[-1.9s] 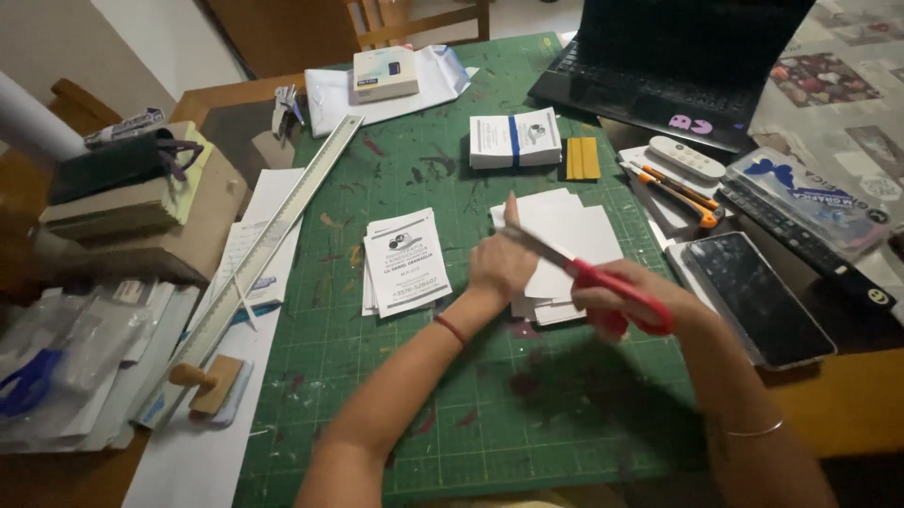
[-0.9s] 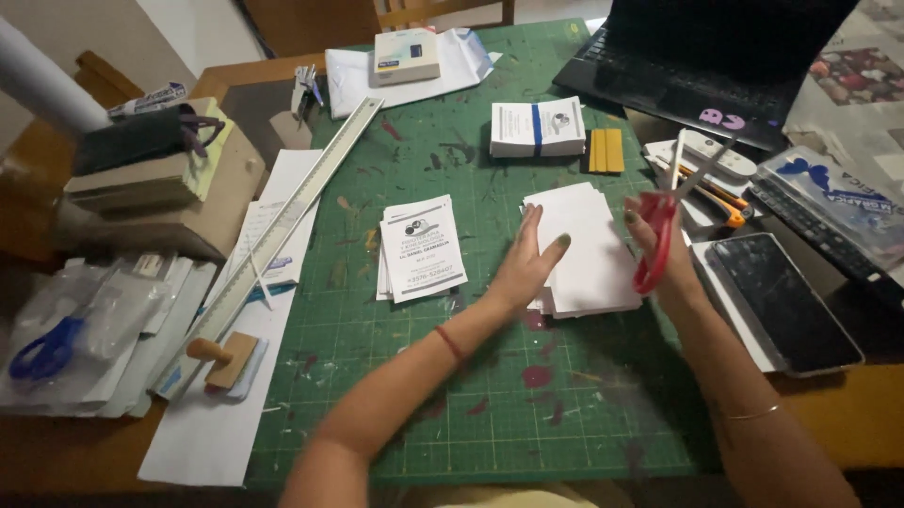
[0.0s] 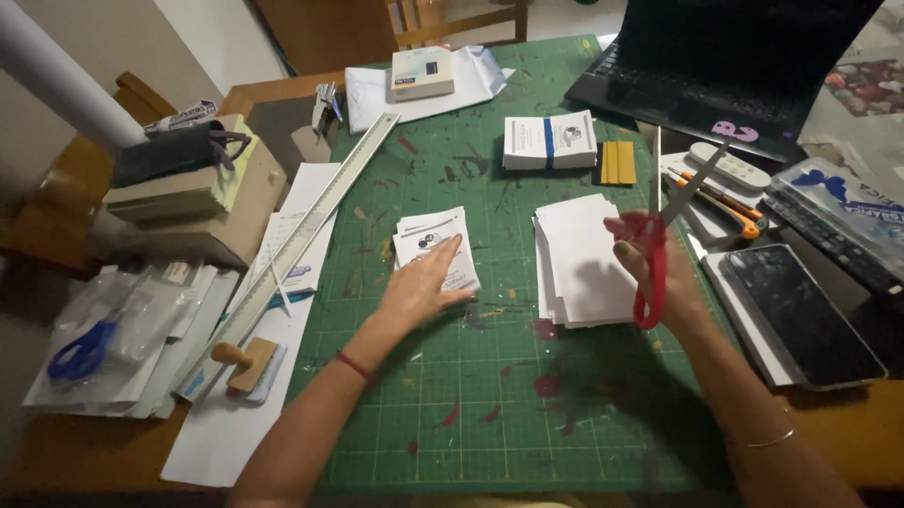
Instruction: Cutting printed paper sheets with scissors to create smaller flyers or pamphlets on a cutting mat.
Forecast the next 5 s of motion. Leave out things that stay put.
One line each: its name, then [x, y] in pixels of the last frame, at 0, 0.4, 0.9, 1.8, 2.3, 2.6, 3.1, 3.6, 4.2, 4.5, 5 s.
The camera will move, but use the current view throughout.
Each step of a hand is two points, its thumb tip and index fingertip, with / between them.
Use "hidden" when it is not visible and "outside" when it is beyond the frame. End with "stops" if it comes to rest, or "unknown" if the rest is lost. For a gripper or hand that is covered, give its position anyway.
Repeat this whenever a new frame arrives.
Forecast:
red-handled scissors: [658, 226] [655, 226] [652, 226] [650, 225] [647, 225] [650, 225] [661, 236] [691, 211] [699, 209] [733, 200] [720, 214]
folded printed flyer sheet: [435, 255] [436, 256] [435, 253] [433, 257] [434, 257] [449, 235] [568, 244] [590, 250] [605, 224] [597, 206] [603, 242]
left hand: [472, 299]/[460, 235] [469, 300]/[464, 239] [452, 280]/[466, 244] [466, 292]/[476, 272] [466, 289]/[471, 281] [457, 253]/[458, 253] [503, 222]/[521, 186] [529, 235]/[550, 217] [549, 231]/[564, 204] [540, 227]/[551, 212] [548, 258]/[568, 245]
right hand: [612, 246]/[620, 217] [610, 248]/[617, 219] [607, 249]/[614, 220] [605, 247]/[613, 220] [602, 248]/[611, 220] [605, 251]/[613, 220] [600, 263]/[620, 224] [643, 255]/[643, 236] [644, 242]/[654, 212] [673, 240]/[679, 224] [677, 251]/[668, 226]

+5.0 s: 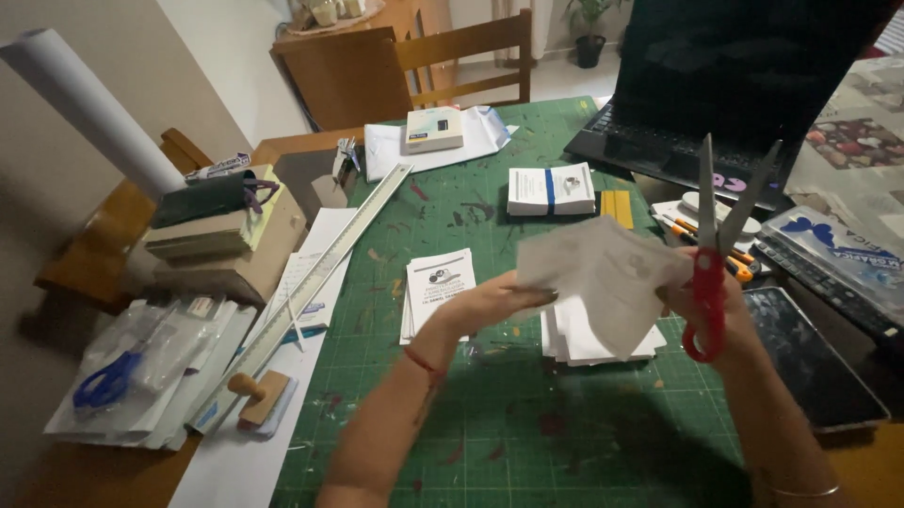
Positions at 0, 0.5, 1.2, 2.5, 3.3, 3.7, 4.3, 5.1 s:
red-handled scissors: [710, 255] [720, 247] [610, 313] [598, 296] [598, 291] [597, 289] [597, 289] [607, 289]
folded printed flyer sheet: [600, 279] [599, 306] [512, 199] [549, 217] [546, 218] [550, 214] [555, 221] [575, 246]
left hand: [550, 294]/[569, 284] [560, 307]/[584, 289] [480, 226]/[491, 218] [524, 243]/[522, 229] [517, 249]/[516, 235] [515, 249]/[514, 236] [512, 255]/[511, 241] [531, 274]/[534, 266]
right hand: [673, 290]/[663, 267] [676, 284]/[673, 266] [618, 345]/[597, 346] [592, 327]/[586, 327] [596, 324]/[592, 329] [598, 321]/[595, 329] [596, 320]/[596, 328] [598, 313]/[597, 325]

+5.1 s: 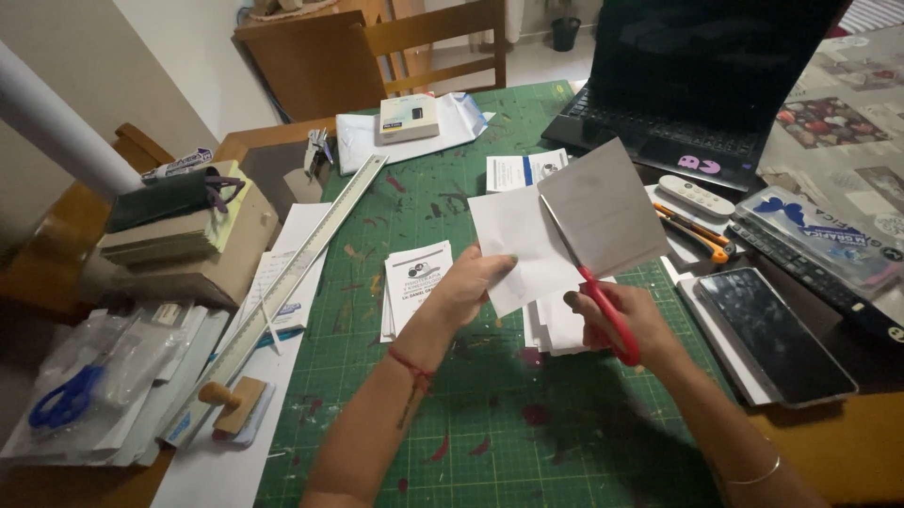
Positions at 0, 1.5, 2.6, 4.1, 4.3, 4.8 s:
red-handled scissors: [586, 275] [590, 274] [581, 273] [636, 255] [612, 263] [615, 254]
folded printed flyer sheet: [554, 233] [570, 259] [538, 277] [580, 278] stops
white cut half-sheet: hidden [629, 242] [612, 265] hidden hidden hidden
loose stack of white cut sheets: [564, 313] [564, 313] [564, 313] [575, 288] [569, 287] [565, 292]
left hand: [510, 263]/[513, 255] [533, 281]/[533, 274] [530, 286]/[531, 277] [584, 304]/[548, 255] [588, 305]/[557, 256] [552, 291]/[532, 244]
right hand: [578, 300]/[577, 312] [581, 303]/[576, 294] [585, 314]/[572, 305] [594, 275]/[621, 257] [581, 287]/[604, 265] [586, 278]/[592, 270]

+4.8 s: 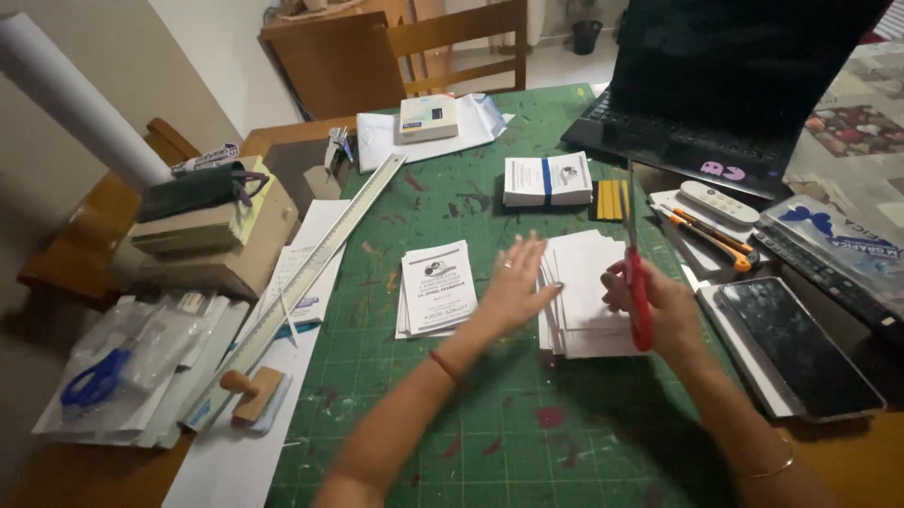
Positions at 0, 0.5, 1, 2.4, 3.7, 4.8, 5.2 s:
red-handled scissors: [633, 258] [622, 258] [621, 260] [617, 262] [608, 303] [708, 253] [704, 247]
folded printed flyer sheet: [439, 286] [439, 286] [441, 284] [425, 297] [554, 311] [594, 301] [599, 318]
left hand: [566, 292]/[548, 245] [456, 332]/[446, 276] [450, 327]/[444, 272] [452, 306]/[473, 299] [547, 282]/[558, 221] [554, 315]/[556, 313] [548, 329]/[572, 297]
right hand: [601, 281]/[608, 274] [599, 287]/[605, 283] [602, 288]/[606, 281] [602, 290]/[603, 285] [564, 342]/[595, 289] [644, 277]/[652, 255] [682, 290]/[648, 283]

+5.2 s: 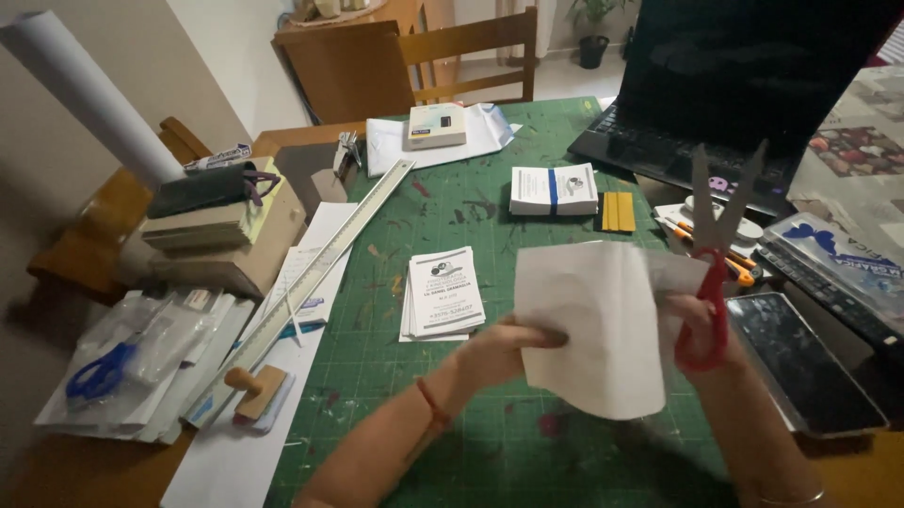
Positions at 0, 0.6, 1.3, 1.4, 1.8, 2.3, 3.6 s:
red-handled scissors: [712, 257] [753, 242] [594, 292] stops
folded printed flyer sheet: [607, 325] [553, 226] [555, 214] stops
left hand: [557, 335]/[580, 305] [501, 245]/[497, 246] [511, 241]/[505, 240] [514, 243]/[509, 239] [514, 246]/[510, 239] [514, 248]/[511, 238] [516, 247]/[511, 231]
right hand: [690, 299]/[656, 292] [699, 269]/[702, 257] [583, 323]/[580, 327] [582, 324]/[579, 326] [583, 325]/[577, 325] [583, 323]/[577, 325] [586, 321]/[584, 314]

